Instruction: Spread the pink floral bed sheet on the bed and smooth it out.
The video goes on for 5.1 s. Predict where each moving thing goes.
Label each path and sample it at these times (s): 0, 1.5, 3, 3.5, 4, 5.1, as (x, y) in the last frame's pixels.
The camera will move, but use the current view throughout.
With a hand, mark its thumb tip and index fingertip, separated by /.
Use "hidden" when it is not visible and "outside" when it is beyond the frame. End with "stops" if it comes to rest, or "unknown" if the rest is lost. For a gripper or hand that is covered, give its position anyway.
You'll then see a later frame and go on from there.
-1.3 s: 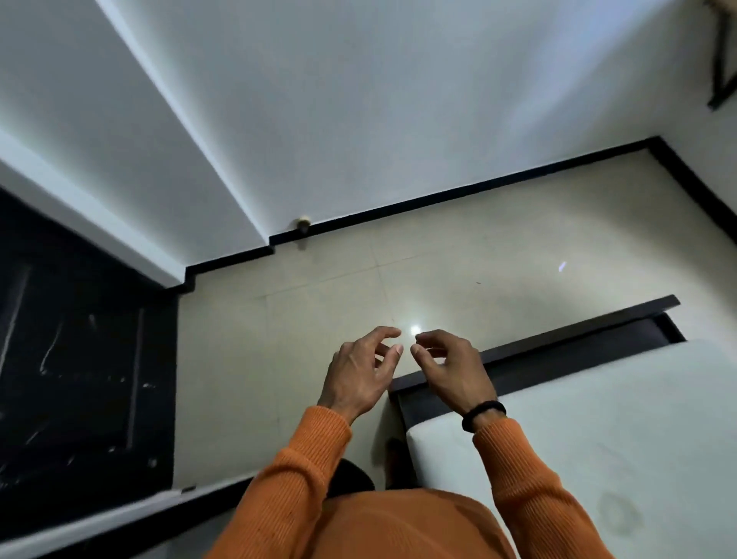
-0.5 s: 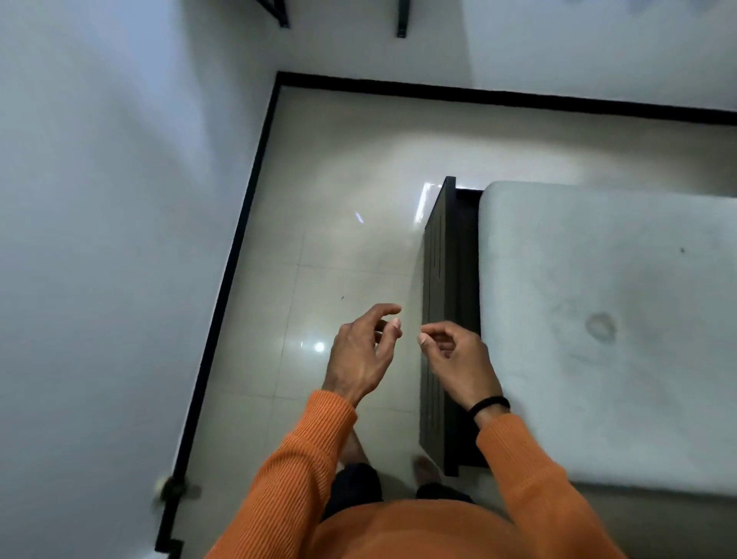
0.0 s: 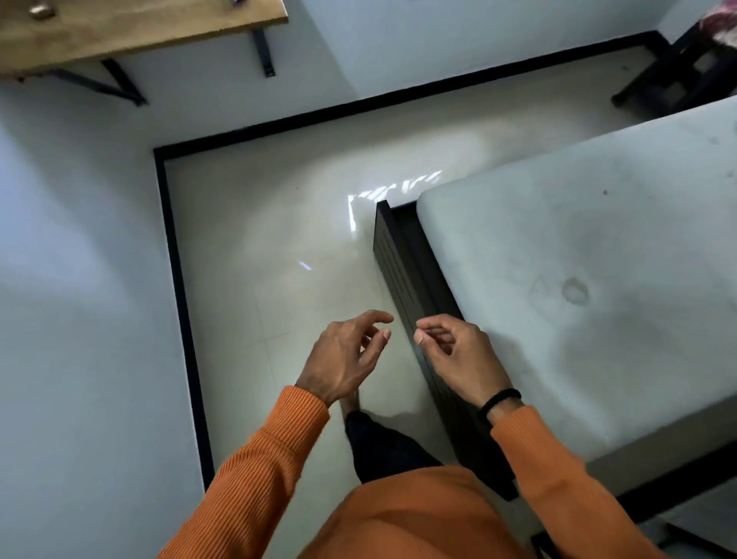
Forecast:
pink floral bed sheet: (723, 22) (723, 22) (723, 22) (723, 22) (723, 22) outside
left hand: (388, 327)/(391, 314) outside outside outside outside outside
right hand: (420, 335)/(418, 325) outside outside outside outside outside

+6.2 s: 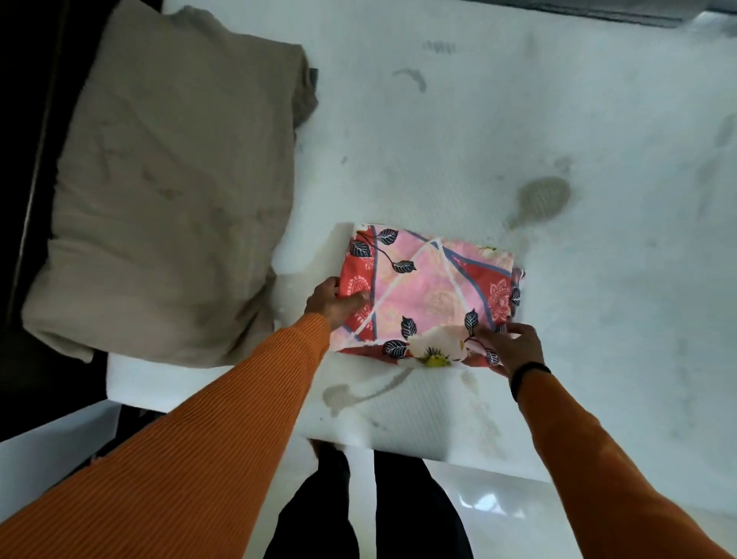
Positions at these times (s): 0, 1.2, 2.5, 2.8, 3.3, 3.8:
brown pillow: (173, 190) (217, 194) (702, 435) outside outside (713, 261)
left hand: (368, 293)/(351, 286) (96, 176)/(91, 202) unknown
right hand: (467, 328)/(492, 331) (177, 207)/(245, 205) outside outside outside outside

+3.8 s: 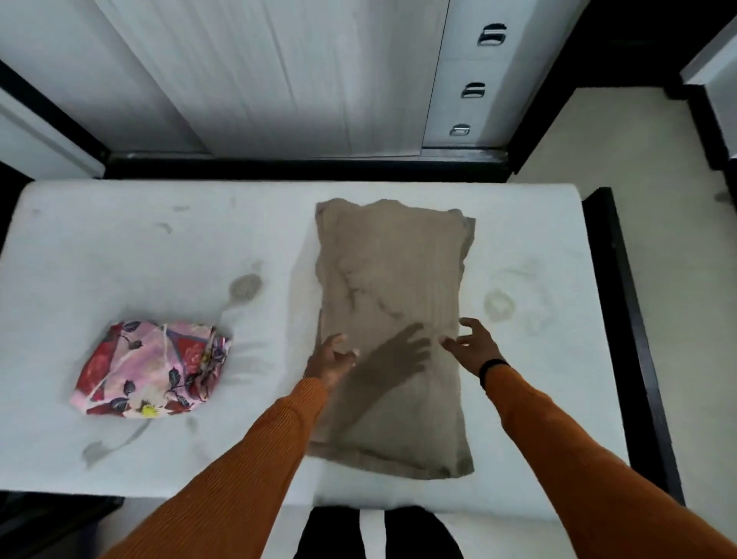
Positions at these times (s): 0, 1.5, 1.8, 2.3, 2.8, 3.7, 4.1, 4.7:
pink floral bed sheet: (153, 369) (153, 369) (159, 365) (134, 367) outside (136, 278) stops
left hand: (358, 352)/(348, 339) (101, 422)/(102, 408) (135, 366)/(139, 332) (94, 357)/(106, 338) outside (79, 334)/(82, 322) (95, 268)/(98, 266) (103, 261)/(108, 259)
right hand: (439, 339)/(458, 324) (152, 388)/(177, 378) (177, 354)/(201, 328) (164, 345)/(162, 330) (30, 138)/(23, 120) (182, 324)/(181, 319) (169, 260)/(199, 256) (174, 247)/(181, 242)

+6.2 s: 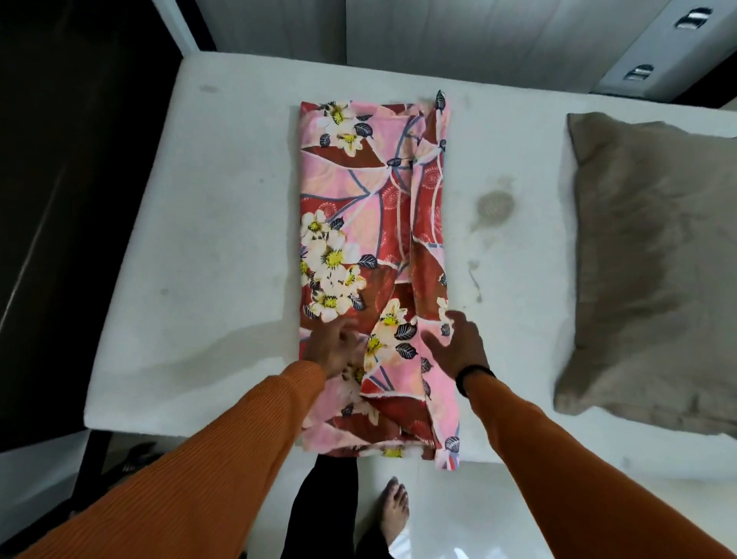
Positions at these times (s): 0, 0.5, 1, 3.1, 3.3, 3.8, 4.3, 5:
pink floral bed sheet: (374, 282) (370, 251) (397, 252) (207, 259) (196, 258) (190, 253) (185, 221) (300, 250)
left hand: (353, 333)/(357, 322) (474, 350)/(466, 332) (431, 249)/(439, 238) (119, 330)/(98, 317) (128, 320)/(115, 300) (140, 319)/(134, 299) (265, 318)/(255, 312) (433, 362)/(423, 348)
right hand: (422, 336)/(445, 320) (445, 266)/(456, 249) (472, 276)/(494, 275) (163, 116)/(136, 91) (174, 167)/(143, 172) (189, 154)/(188, 146) (314, 125)/(307, 124) (445, 174)/(465, 181)

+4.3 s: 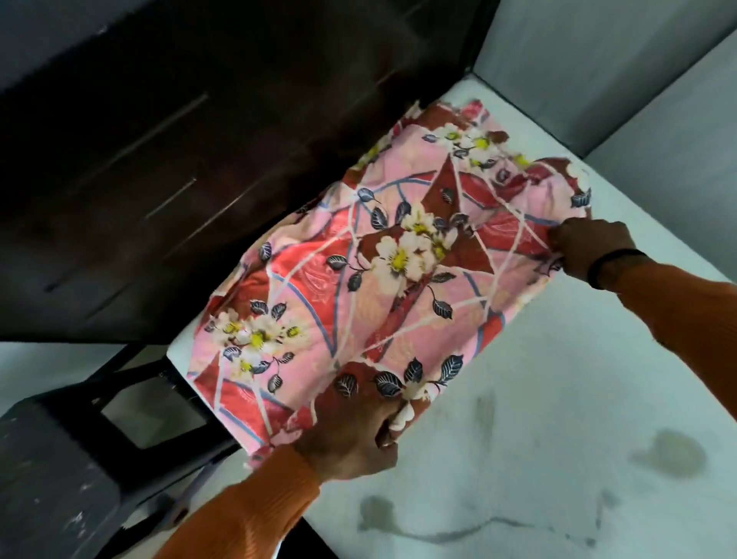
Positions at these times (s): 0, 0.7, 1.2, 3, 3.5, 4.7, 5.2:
pink floral bed sheet: (386, 282) (587, 467) (545, 419) outside outside stops
brown pillow: outside outside outside outside outside outside (484, 347)
left hand: (392, 438)/(386, 423) outside/(501, 554) (395, 402)/(363, 354) outside outside outside (476, 356)/(438, 332)
right hand: (567, 258)/(556, 248) (657, 389)/(670, 406) (696, 367)/(712, 367) outside outside outside (656, 418)/(673, 393)

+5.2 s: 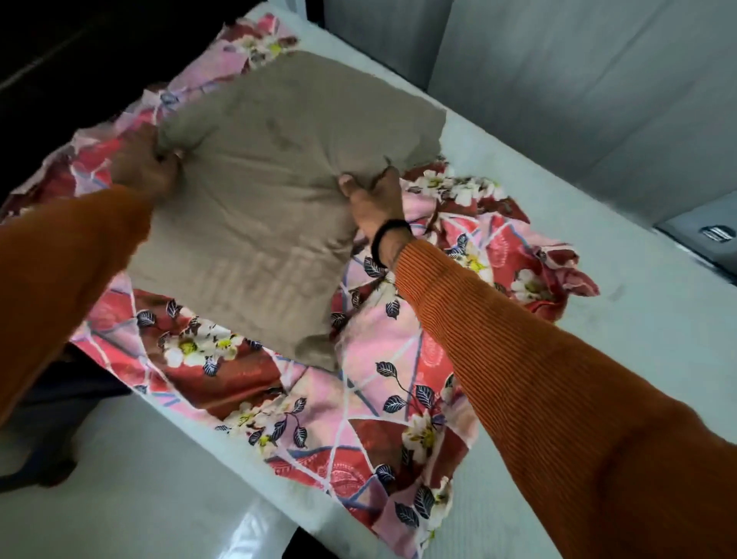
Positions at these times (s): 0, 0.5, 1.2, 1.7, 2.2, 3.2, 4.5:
pink floral bed sheet: (357, 369) (375, 309) (507, 373) (435, 389) (517, 438) (426, 353) (288, 246)
brown pillow: (271, 202) (268, 225) (268, 225) (268, 225) (268, 225) (268, 225) (478, 244)
left hand: (181, 150)/(169, 151) (376, 380)/(333, 331) (397, 443)/(383, 433) outside/(524, 536) outside (436, 405)/(428, 397) (427, 244)/(415, 216)
right hand: (342, 184)/(366, 172) (432, 236)/(484, 215) (549, 279)/(539, 280) (589, 360)/(590, 339) (634, 270)/(609, 275) (579, 352)/(586, 355) (583, 244)/(588, 234)

